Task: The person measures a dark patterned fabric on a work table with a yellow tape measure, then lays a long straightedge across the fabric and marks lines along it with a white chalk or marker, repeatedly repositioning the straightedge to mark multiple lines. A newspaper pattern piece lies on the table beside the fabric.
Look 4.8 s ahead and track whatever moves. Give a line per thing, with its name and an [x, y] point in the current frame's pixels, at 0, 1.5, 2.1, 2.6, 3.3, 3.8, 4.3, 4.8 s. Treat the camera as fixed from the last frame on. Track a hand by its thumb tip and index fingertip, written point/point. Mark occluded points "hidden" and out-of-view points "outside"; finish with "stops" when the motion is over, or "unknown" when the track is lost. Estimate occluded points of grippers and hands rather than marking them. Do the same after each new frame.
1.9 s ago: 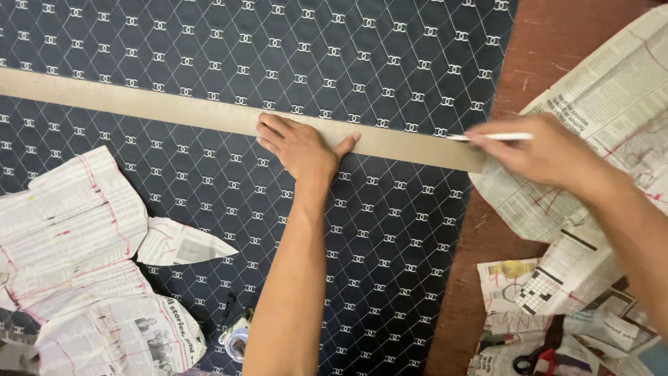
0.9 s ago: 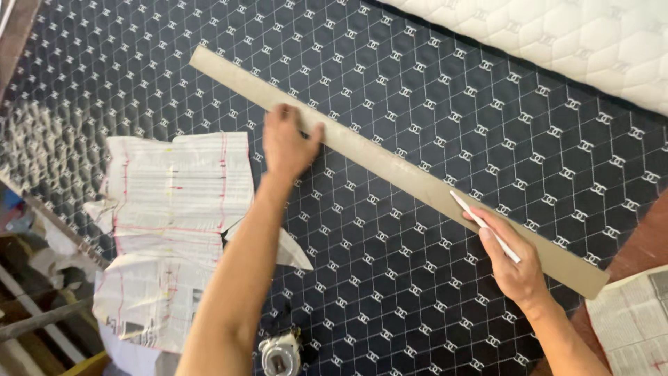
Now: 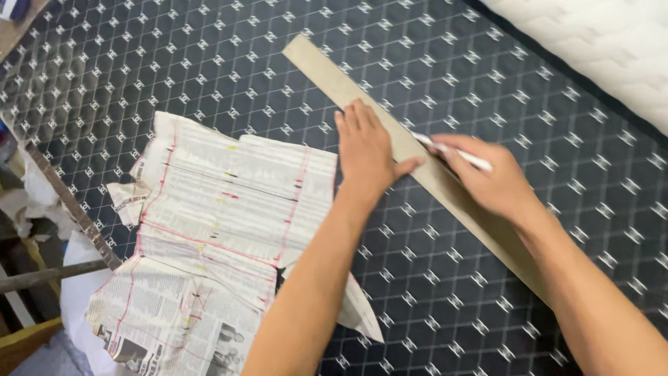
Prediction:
long beige straightedge: [417, 162] [404, 145] [314, 82] [437, 263] outside outside outside outside
white marking pencil: [453, 153] [587, 290] [460, 159] outside outside outside outside outside
left hand: [418, 165]/[360, 108] [370, 111]/[318, 62] [280, 61]/[256, 18] [426, 208]/[436, 153] outside outside outside outside
right hand: [448, 153]/[436, 142] [546, 288]/[559, 273] [423, 176]/[442, 152] outside outside outside outside outside

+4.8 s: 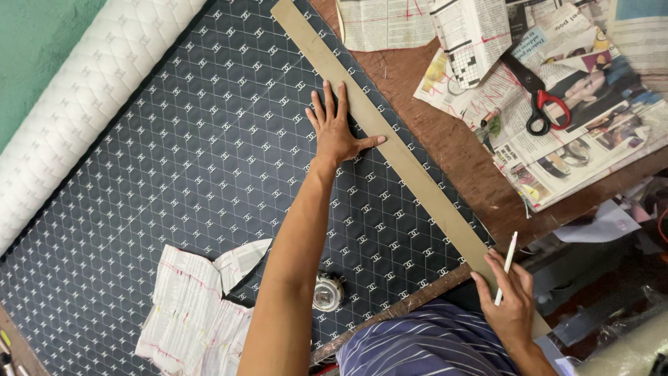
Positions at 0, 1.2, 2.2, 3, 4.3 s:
white marking pencil: [505, 268] [503, 274] [502, 272] [506, 270] [352, 57]
right hand: [475, 277]/[489, 256] [474, 280]/[485, 261] [475, 277]/[484, 260] [483, 277]/[489, 257] [347, 57]/[341, 48]

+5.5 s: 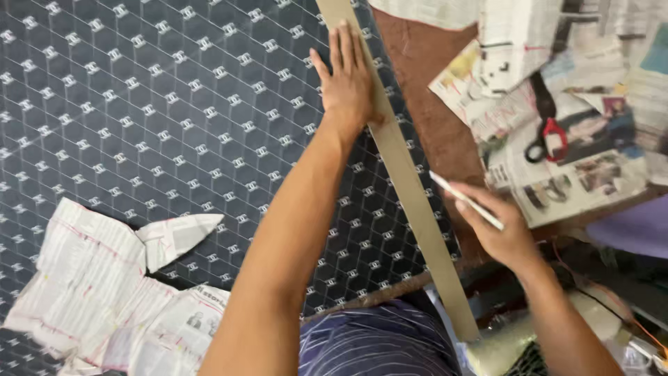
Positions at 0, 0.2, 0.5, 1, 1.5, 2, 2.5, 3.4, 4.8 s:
long beige straightedge: [388, 141] [395, 154] [402, 172] [402, 172] [359, 206] [256, 222] [259, 216] [266, 214] [259, 192]
white marking pencil: [467, 201] [448, 160] [415, 115] [493, 310] [425, 307] [329, 315] [331, 323] [335, 322] [337, 315]
left hand: [377, 126]/[353, 36] [376, 115]/[375, 86] [407, 190]/[379, 119] [406, 186]/[378, 110] [364, 206]/[320, 133] [262, 215]/[209, 146] [271, 205]/[220, 136] [272, 212]/[229, 135] [268, 195]/[230, 128]
right hand: [461, 205]/[452, 186] [443, 161]/[436, 144] [412, 119]/[407, 100] [488, 312]/[482, 288] [397, 314]/[411, 292] [308, 327]/[316, 306] [308, 327]/[318, 309] [312, 328]/[321, 311] [313, 323]/[323, 305]

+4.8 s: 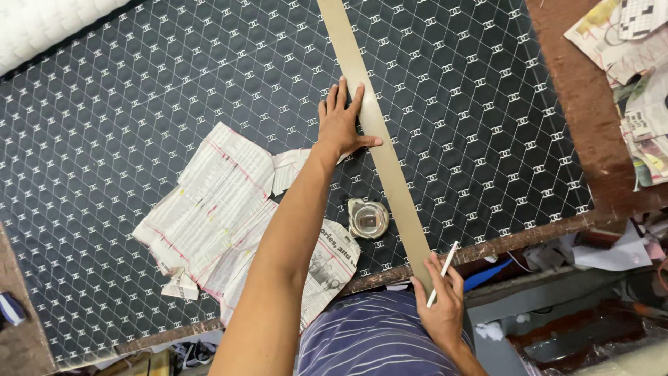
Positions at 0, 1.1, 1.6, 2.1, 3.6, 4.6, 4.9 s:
long beige straightedge: [378, 141] [385, 158] [384, 158] [383, 158] [383, 143] [380, 129] [382, 136]
white marking pencil: [441, 274] [443, 275] [444, 276] [444, 277] [453, 232] [365, 23] [366, 27]
left hand: [380, 150]/[360, 83] [384, 165]/[358, 86] [383, 171]/[357, 86] [383, 171]/[357, 86] [386, 168]/[364, 85] stops
right hand: [414, 282]/[427, 261] [415, 283]/[428, 262] [415, 284]/[427, 263] [416, 284]/[427, 264] [446, 236]/[441, 215] [364, 30]/[361, 15] [366, 34]/[363, 24]

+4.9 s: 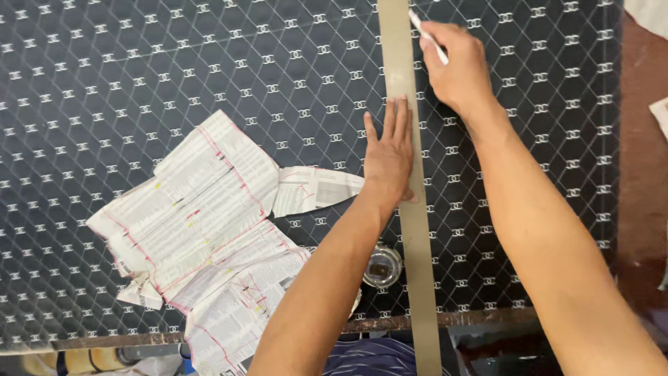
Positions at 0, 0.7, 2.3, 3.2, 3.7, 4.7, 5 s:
long beige straightedge: [409, 167] [414, 184] [413, 171] [423, 173] [600, 148] [597, 207] [597, 207]
white marking pencil: [428, 37] hidden hidden [459, 328] outside [418, 245] [384, 270]
tape measure with yellow blade: [381, 267] [381, 267] [381, 267] [381, 267] [381, 267] [377, 264] [338, 289]
newspaper pattern piece: [214, 238] [214, 238] [214, 238] [214, 238] [225, 253] [83, 187] [84, 188]
left hand: [406, 204]/[407, 110] [404, 206]/[406, 110] [423, 252]/[414, 180] [428, 255]/[413, 208] [313, 262]/[271, 233] [173, 205]/[131, 173] [263, 305]/[249, 238]

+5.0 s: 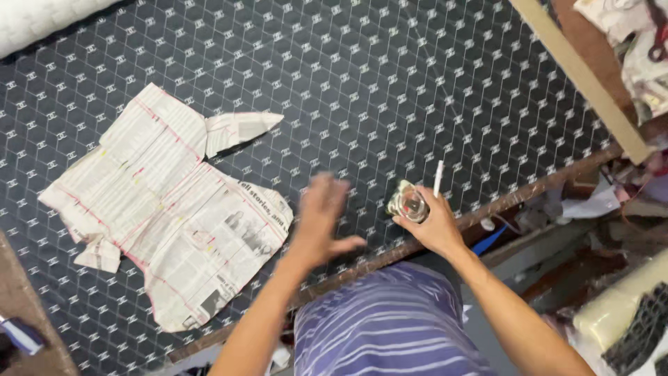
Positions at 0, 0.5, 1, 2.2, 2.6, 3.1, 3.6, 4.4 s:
white marking pencil: [437, 182] [409, 210] [349, 216] [490, 179] [517, 162] [444, 200] [441, 200] [425, 240]
tape measure with yellow blade: [409, 205] [380, 225] [336, 256] [383, 238] [389, 221] [393, 219] [392, 218] [401, 216]
left hand: [354, 239]/[329, 183] [363, 206]/[389, 210] [317, 238]/[344, 239] [321, 280]/[317, 251] [309, 258]/[304, 254] [310, 258]/[303, 256] [309, 258]/[303, 258] [313, 259]/[308, 255]
right hand: [396, 220]/[415, 188] [377, 247]/[385, 208] [343, 248]/[334, 232] [462, 197]/[458, 196] [472, 175]/[480, 177] [421, 213]/[429, 196] [419, 215]/[426, 197] [421, 242]/[411, 220]

